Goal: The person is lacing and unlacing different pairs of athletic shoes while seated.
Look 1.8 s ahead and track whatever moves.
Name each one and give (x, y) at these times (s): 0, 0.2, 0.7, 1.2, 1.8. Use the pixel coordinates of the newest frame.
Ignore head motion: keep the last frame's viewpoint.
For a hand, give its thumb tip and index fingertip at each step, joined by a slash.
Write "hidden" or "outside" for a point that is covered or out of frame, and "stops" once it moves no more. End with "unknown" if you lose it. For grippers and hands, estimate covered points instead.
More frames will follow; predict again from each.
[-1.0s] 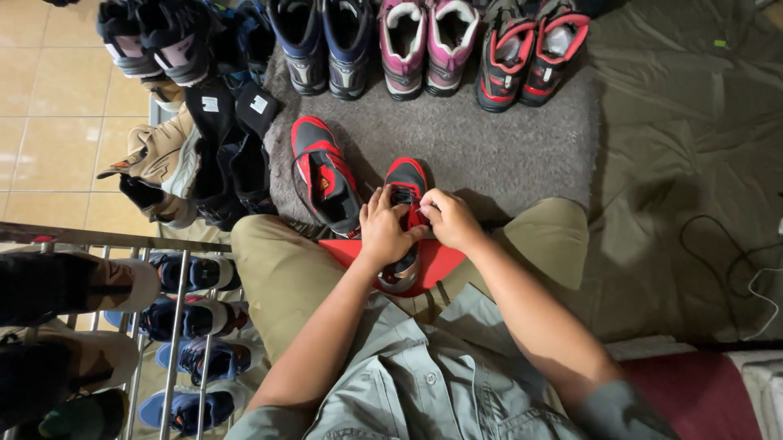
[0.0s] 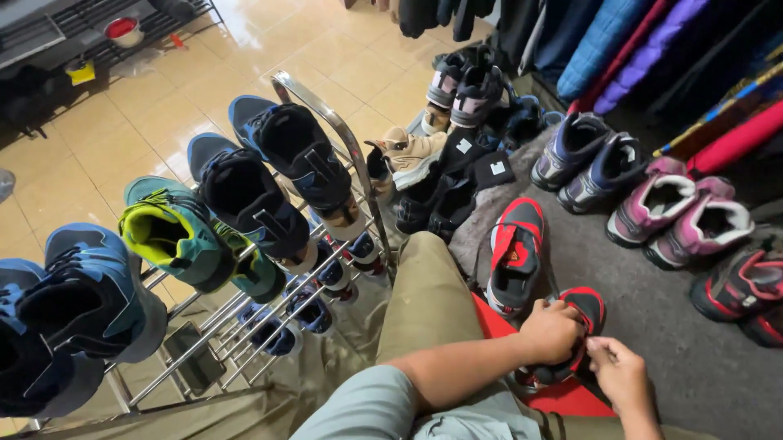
dark grey shoelace: (582, 339) (581, 328) (556, 298) (541, 310) hidden
left hand: (574, 346)/(580, 337) (577, 342)/(584, 331) (512, 257)/(517, 259) (472, 271)/(479, 246) (565, 358)/(563, 351)
right hand: (592, 342)/(587, 343) (582, 336)/(584, 326) (583, 342)/(580, 331) (578, 341)/(572, 331) (575, 339)/(579, 325)

